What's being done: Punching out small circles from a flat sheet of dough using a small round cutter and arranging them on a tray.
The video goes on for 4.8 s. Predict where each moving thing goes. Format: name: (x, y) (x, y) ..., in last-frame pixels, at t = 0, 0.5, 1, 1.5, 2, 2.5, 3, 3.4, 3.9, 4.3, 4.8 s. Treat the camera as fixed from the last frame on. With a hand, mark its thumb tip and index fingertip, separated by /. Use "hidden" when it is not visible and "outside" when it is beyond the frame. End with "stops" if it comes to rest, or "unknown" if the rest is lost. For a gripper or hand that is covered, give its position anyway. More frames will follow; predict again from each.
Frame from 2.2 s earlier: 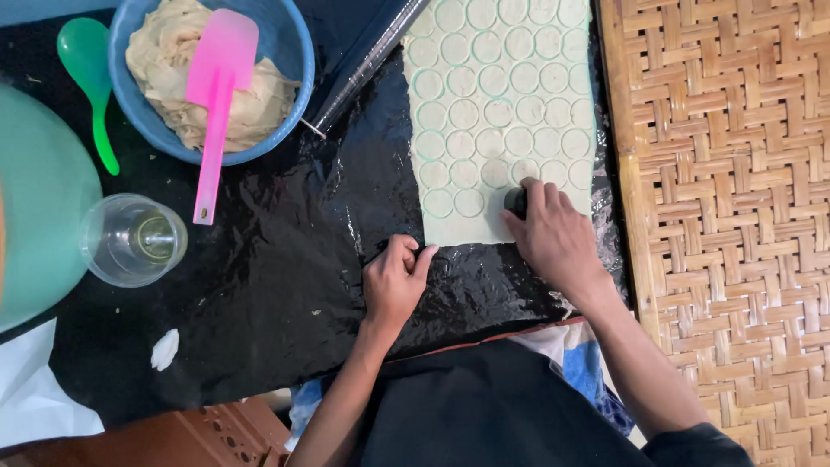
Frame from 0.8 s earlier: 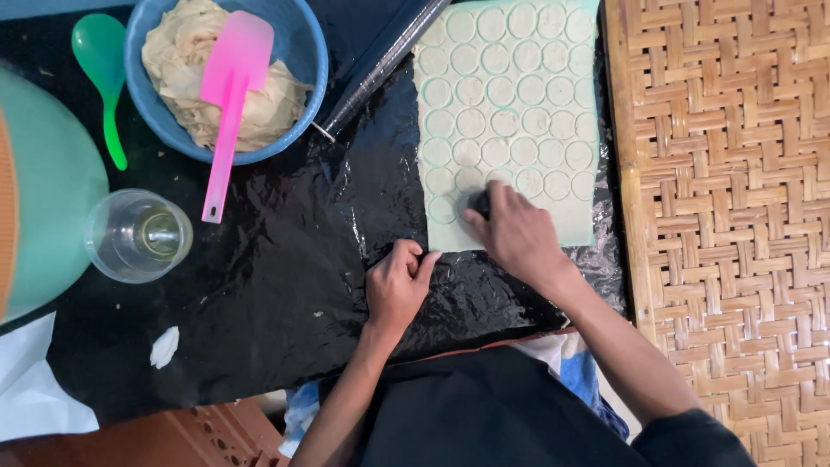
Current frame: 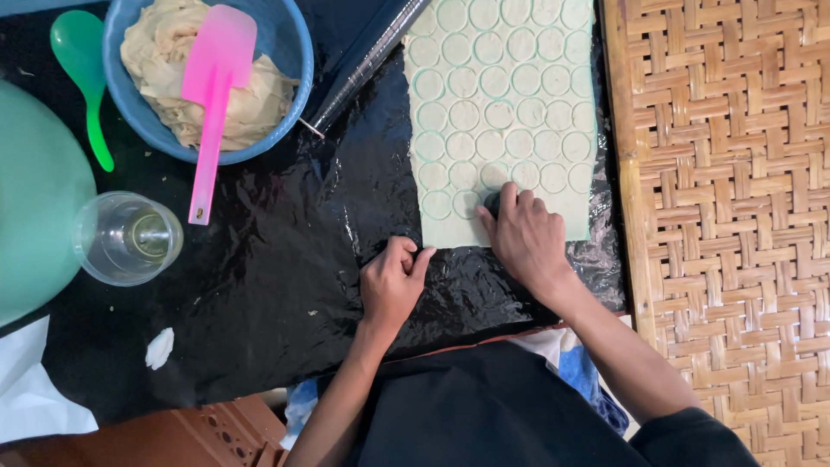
small black round cutter: (494, 204) (494, 204) (544, 204) (526, 206) (523, 209) (573, 205) (558, 210) (553, 211) (551, 213) (500, 228) (437, 232)
right hand: (478, 214)/(510, 200) (479, 217)/(507, 196) (529, 208)/(561, 189) (508, 217)/(539, 202) (507, 221)/(534, 198) (556, 211)/(586, 193) (539, 223)/(566, 201) (540, 220)/(573, 204) (540, 221)/(569, 204) (494, 233)/(519, 206) (428, 252)/(442, 219)

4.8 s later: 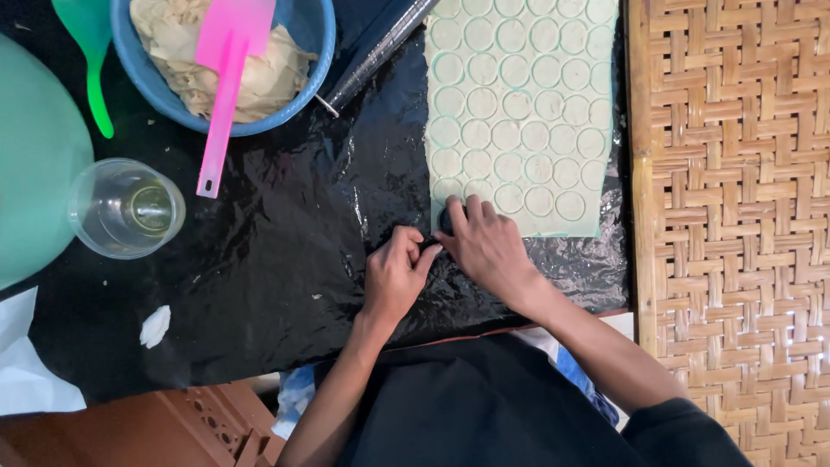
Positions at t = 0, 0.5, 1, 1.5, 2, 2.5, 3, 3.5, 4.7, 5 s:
small black round cutter: (447, 219) (447, 220) (487, 222) (480, 226) (539, 220) (552, 226) (566, 243) (649, 168) (661, 142) (660, 142)
pink spatula: (230, 67) (230, 67) (230, 67) (230, 67) (230, 67) (230, 67) (230, 67) (230, 67) (407, 200) (412, 201)
left hand: (438, 246)/(419, 240) (433, 246)/(417, 239) (433, 239)/(416, 243) (433, 241)/(416, 244) (433, 240)/(417, 245) (425, 224)/(410, 212) (432, 194)/(438, 211) (367, 178)/(356, 172) (385, 265)/(377, 272) (388, 259)/(377, 272)
right hand: (437, 238)/(453, 206) (435, 229)/(464, 203) (476, 238)/(498, 206) (467, 243)/(490, 209) (523, 226)/(556, 208) (531, 234)/(563, 212) (559, 243)/(583, 230) (631, 169)/(674, 153) (641, 153)/(683, 127) (640, 149)/(682, 125)

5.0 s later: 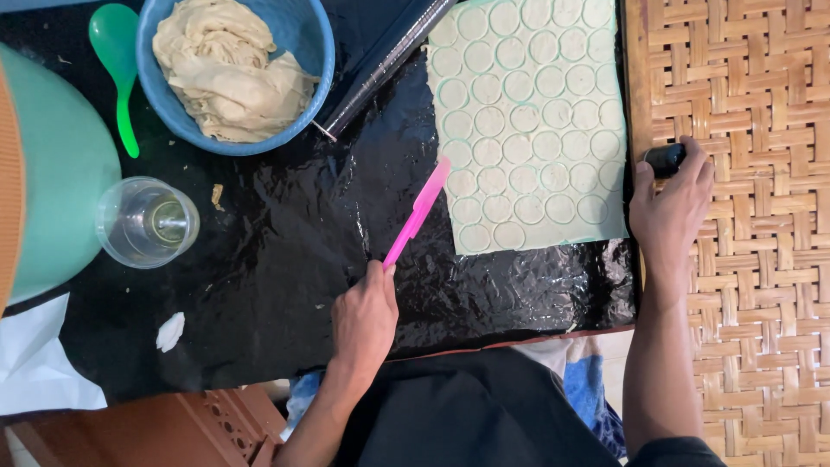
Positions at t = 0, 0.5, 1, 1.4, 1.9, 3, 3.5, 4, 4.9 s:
small black round cutter: (664, 160) (665, 159) (663, 160) (663, 159) (667, 160) (665, 158) (666, 157) (668, 157) (690, 149)
pink spatula: (418, 215) (424, 237) (419, 248) (416, 214) (418, 182) (406, 138) (416, 113) (413, 90) (419, 118)
left hand: (392, 269)/(382, 282) (395, 295)/(383, 307) (388, 302)/(377, 318) (391, 269)/(381, 286) (397, 238)/(386, 256) (390, 200)/(379, 218) (397, 166)/(386, 183) (398, 148)/(386, 164) (408, 177)/(402, 184)
right hand: (644, 167)/(685, 143) (646, 170)/(684, 144) (645, 172)/(682, 145) (644, 171)/(685, 145) (646, 167)/(688, 144) (646, 165)/(688, 142) (647, 164)/(692, 136) (647, 164)/(693, 137) (667, 156)/(725, 123)

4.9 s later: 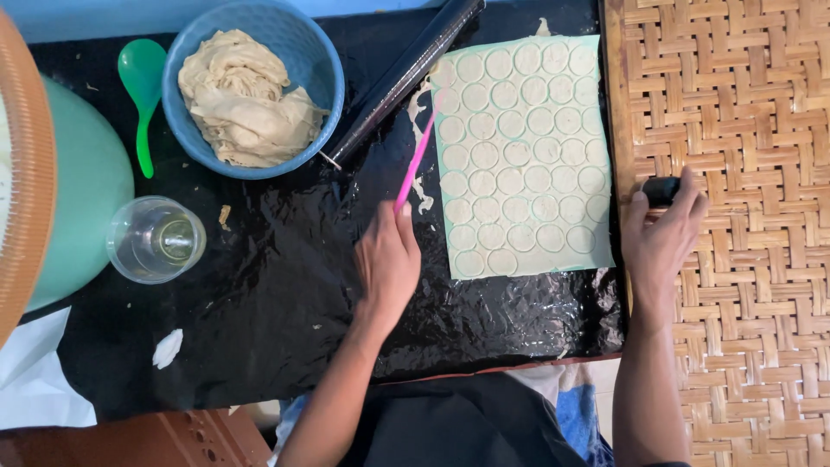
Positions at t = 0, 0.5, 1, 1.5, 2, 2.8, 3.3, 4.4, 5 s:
pink spatula: (418, 156) (463, 191) (467, 137) (440, 117) (445, 172) (464, 230) (422, 198) (425, 191) (299, 124)
dough scraps: (419, 162) (419, 162) (419, 162) (419, 162) (400, 173) (397, 195) (371, 169) (400, 161) hidden
left hand: (406, 207)/(401, 214) (453, 266)/(447, 252) (394, 230)/(384, 211) (382, 179)/(359, 142) (360, 184)/(349, 154) (353, 186)/(346, 161) (340, 184)/(341, 166) (380, 218)/(382, 192) (401, 212)/(388, 198)
right hand: (641, 196)/(690, 168) (468, 245)/(467, 233) (468, 171)/(481, 158) (455, 149)/(458, 135) (480, 196)/(476, 170) (498, 252)/(500, 232) (452, 216)/(455, 210) (461, 218)/(449, 221) (360, 193)/(341, 138)

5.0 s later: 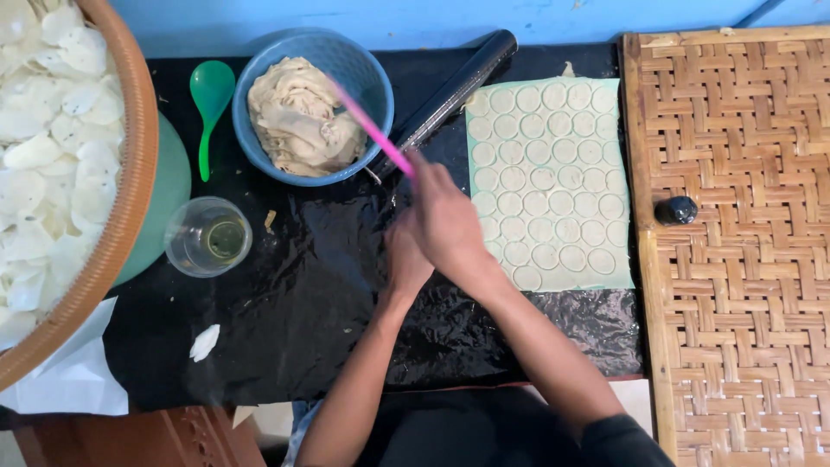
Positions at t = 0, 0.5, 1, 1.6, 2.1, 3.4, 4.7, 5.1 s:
pink spatula: (373, 132) (661, 271) (664, 266) (653, 261) (545, 215) (537, 194) (609, 150) (678, 101)
dough sheet on green mat: (547, 183) (541, 186) (545, 194) (542, 192) (545, 186) (544, 189) (537, 193) (532, 193)
small dough circle: (484, 154) (484, 154) (484, 154) (484, 154) (484, 154) (484, 154) (587, 107) (663, 59)
left hand: (444, 223)/(433, 209) (463, 140)/(469, 156) (464, 146)/(457, 160) (473, 187)/(482, 163) (470, 180)/(484, 161) (473, 183)/(483, 160) (468, 183)/(480, 162) (461, 185)/(473, 163)
right hand: (418, 196)/(409, 145) (627, 322)/(624, 308) (630, 310)/(624, 297) (628, 309)/(617, 296) (566, 263)/(569, 235) (553, 231)/(552, 227) (621, 201)/(598, 202) (686, 131)/(683, 135)

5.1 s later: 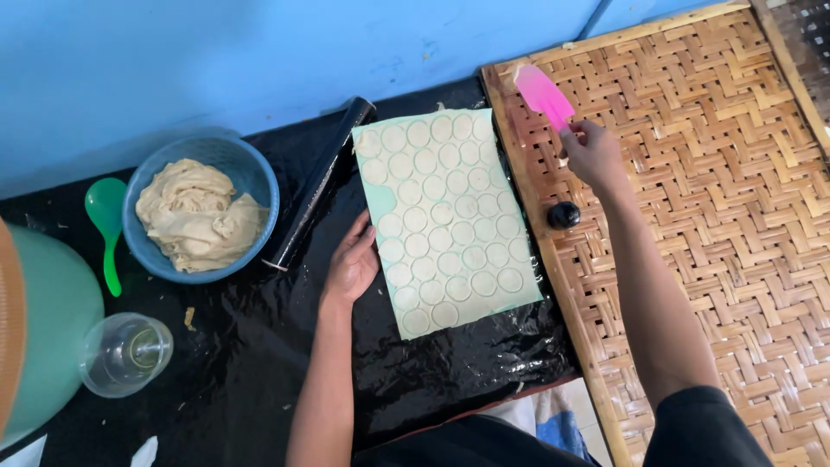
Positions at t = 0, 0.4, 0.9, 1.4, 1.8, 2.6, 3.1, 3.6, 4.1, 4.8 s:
pink spatula: (550, 104) (542, 97) (555, 96) (458, 216) (448, 236) (447, 236) (445, 239) (442, 240) (519, 156) (546, 107)
small dough circle: (390, 224) (390, 224) (390, 224) (390, 224) (390, 224) (390, 224) (394, 224) (395, 224) (477, 126) (512, 75)
left hand: (371, 228)/(380, 204) (370, 229)/(378, 206) (368, 224)/(377, 204) (367, 208)/(382, 186) (366, 203)/(382, 183) (370, 205)/(382, 181) (365, 202)/(381, 182) stops
right hand: (564, 129)/(566, 131) (556, 120)/(555, 126) (569, 130)/(574, 115) (483, 257)/(483, 233) (472, 271)/(473, 248) (472, 270)/(472, 248) (472, 268)/(474, 252) (472, 271)/(470, 256) (542, 199)/(539, 185) (563, 132)/(558, 131)

